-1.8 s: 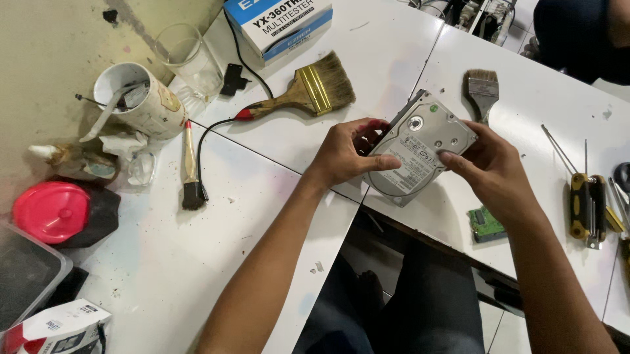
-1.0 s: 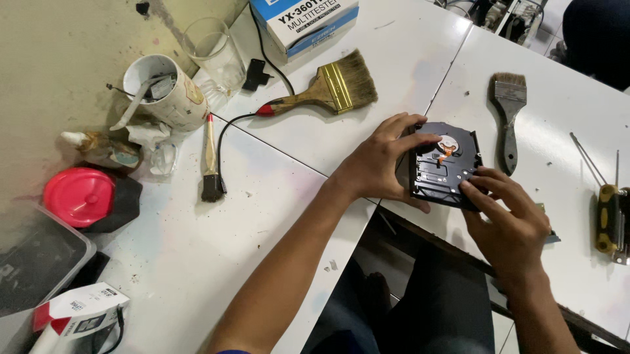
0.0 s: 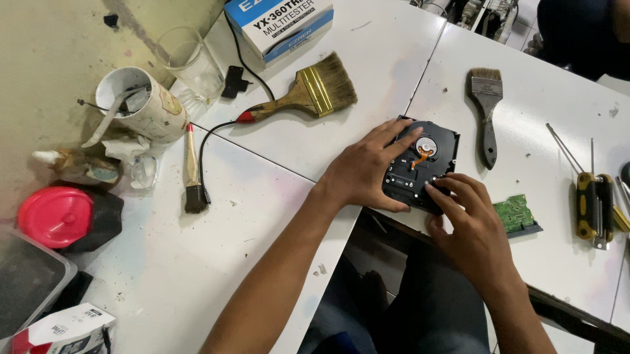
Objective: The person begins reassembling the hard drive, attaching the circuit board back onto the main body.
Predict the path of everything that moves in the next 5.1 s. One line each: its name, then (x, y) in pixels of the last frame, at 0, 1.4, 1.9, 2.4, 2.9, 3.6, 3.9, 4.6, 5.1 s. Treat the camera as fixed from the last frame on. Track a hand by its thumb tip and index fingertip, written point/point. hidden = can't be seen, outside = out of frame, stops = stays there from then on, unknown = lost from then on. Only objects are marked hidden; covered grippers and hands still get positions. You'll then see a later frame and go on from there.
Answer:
left hand: (406, 209)/(420, 130) (416, 174)/(416, 167) (421, 165)/(417, 162) (425, 167)/(418, 164) (428, 174)/(421, 169) (422, 176)/(421, 170) (421, 179)/(423, 168) (420, 170)/(417, 167) (423, 170)/(417, 166)
right hand: (434, 212)/(425, 186) (447, 204)/(440, 200) (448, 206)/(441, 200) (447, 205)/(441, 200) (460, 204)/(455, 194) (456, 208)/(440, 205) stops

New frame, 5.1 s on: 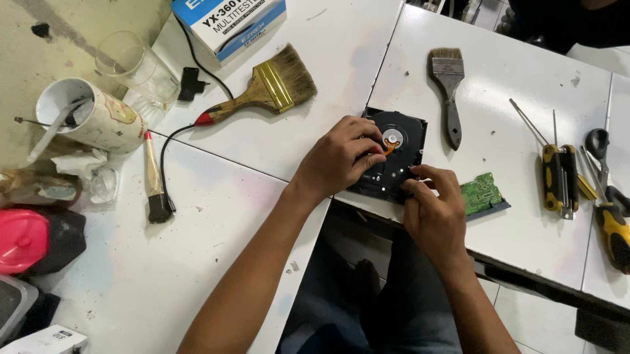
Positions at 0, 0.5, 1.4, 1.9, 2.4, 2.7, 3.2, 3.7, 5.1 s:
hard disk drive: (390, 154) (389, 155) (389, 154) (389, 154) (390, 154) (390, 155) (390, 157) (389, 157) (392, 174)
gray-handled paintbrush: (449, 93) (449, 93) (449, 93) (449, 93) (449, 93) (449, 93) (449, 93) (444, 90) (430, 124)
left hand: (385, 156)/(379, 152) (383, 155)/(377, 151) (385, 153)/(380, 148) (378, 160)/(379, 155) (381, 157)/(381, 152) (381, 156)/(382, 152) (393, 214)/(396, 140) (386, 205)/(390, 122) (382, 224)/(393, 120)
right hand: (418, 191)/(405, 188) (418, 191)/(405, 188) (420, 190)/(405, 187) (419, 191)/(406, 187) (419, 189)/(406, 186) (419, 190)/(406, 187) (432, 180)/(421, 175) (449, 116)/(462, 92) (426, 169)/(421, 140)

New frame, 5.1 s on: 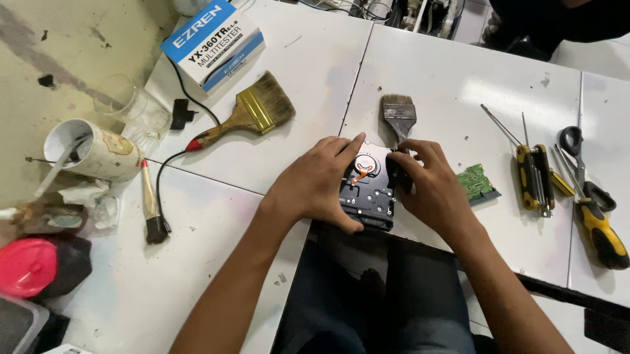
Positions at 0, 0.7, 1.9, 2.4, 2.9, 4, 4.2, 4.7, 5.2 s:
hard disk drive: (368, 185) (369, 182) (365, 178) (367, 178) (365, 175) (368, 170) (368, 171) stops
left hand: (359, 234)/(364, 135) (355, 183)/(355, 174) (354, 178)/(350, 177) (354, 180)/(351, 178) (352, 188)/(353, 166) (349, 186)/(352, 167) (349, 186)/(352, 168) (349, 187)/(352, 168) (337, 177)/(302, 131)
right hand: (403, 178)/(393, 152) (382, 196)/(369, 181) (369, 184)/(361, 170) (354, 178)/(353, 173) (355, 177)/(354, 171) (359, 175)/(361, 172) (359, 177)/(361, 174) (360, 178)/(362, 175) (362, 179)/(364, 178)

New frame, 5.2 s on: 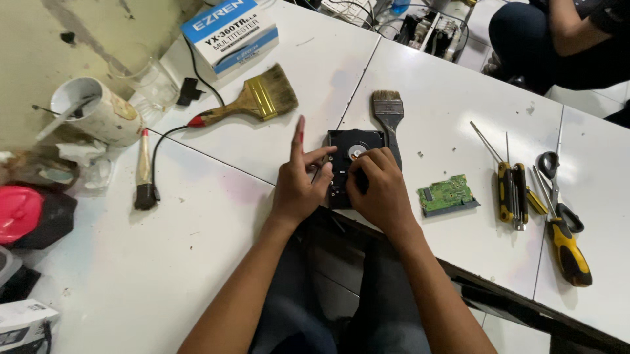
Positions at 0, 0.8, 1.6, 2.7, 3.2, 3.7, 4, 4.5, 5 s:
yellow and black folding hex key set: (512, 194) (512, 194) (512, 194) (512, 194) (512, 194) (512, 194) (512, 194) (503, 191) (489, 185)
left hand: (328, 167)/(301, 118) (347, 192)/(352, 146) (344, 174)/(301, 105) (337, 172)/(346, 133) (334, 162)/(347, 134) (353, 172)/(354, 170) (354, 171)/(350, 166) (350, 169)/(350, 167) (350, 168)/(350, 166)
right hand: (351, 173)/(353, 172) (358, 176)/(358, 173) (354, 172)/(352, 170) (357, 173)/(354, 172) (373, 184)/(374, 182) (454, 210)/(457, 198) (510, 215)/(530, 202) (503, 213)/(523, 198) (578, 210)/(588, 195)

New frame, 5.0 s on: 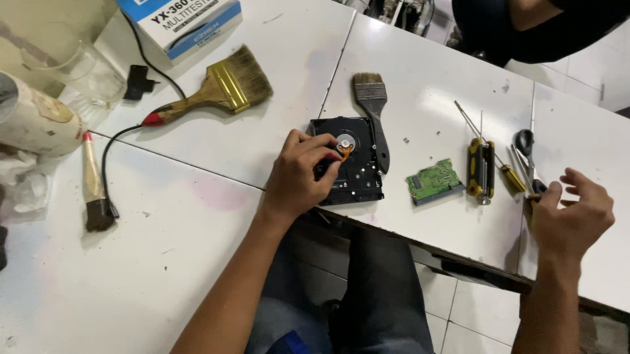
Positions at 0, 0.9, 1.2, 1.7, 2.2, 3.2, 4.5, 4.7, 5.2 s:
black-handled scissors: (531, 169) (511, 146) (354, 166) (360, 182) (368, 166) (372, 168) (371, 170) (371, 169) (366, 168)
left hand: (339, 162)/(339, 159) (343, 165)/(341, 148) (341, 157)/(349, 131) (354, 181)/(348, 152) (360, 170)/(353, 156) (338, 171)/(336, 164) (337, 157)/(338, 154) stops
right hand: (556, 185)/(564, 170) (523, 169)/(522, 163) (387, 183)/(380, 178) (395, 192)/(379, 173) (353, 192)/(356, 169) (385, 186)/(387, 170) (392, 191)/(391, 165) (391, 192)/(392, 164) (383, 192)/(389, 161)

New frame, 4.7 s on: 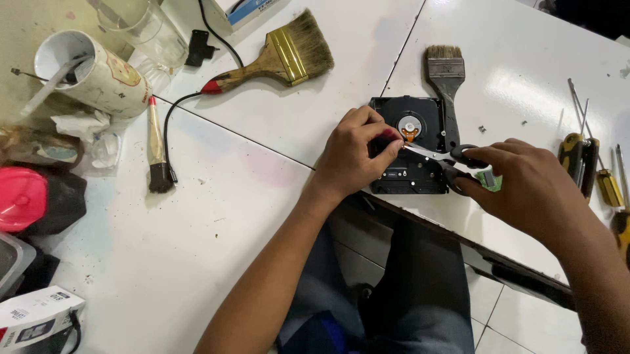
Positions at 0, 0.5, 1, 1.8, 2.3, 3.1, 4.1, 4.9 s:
right hand: (457, 186)/(461, 155) (448, 185)/(458, 151) (440, 183)/(449, 144) (438, 181)/(444, 148) (441, 185)/(457, 143) (449, 187)/(457, 153) (452, 186)/(458, 161) (452, 185)/(456, 162)

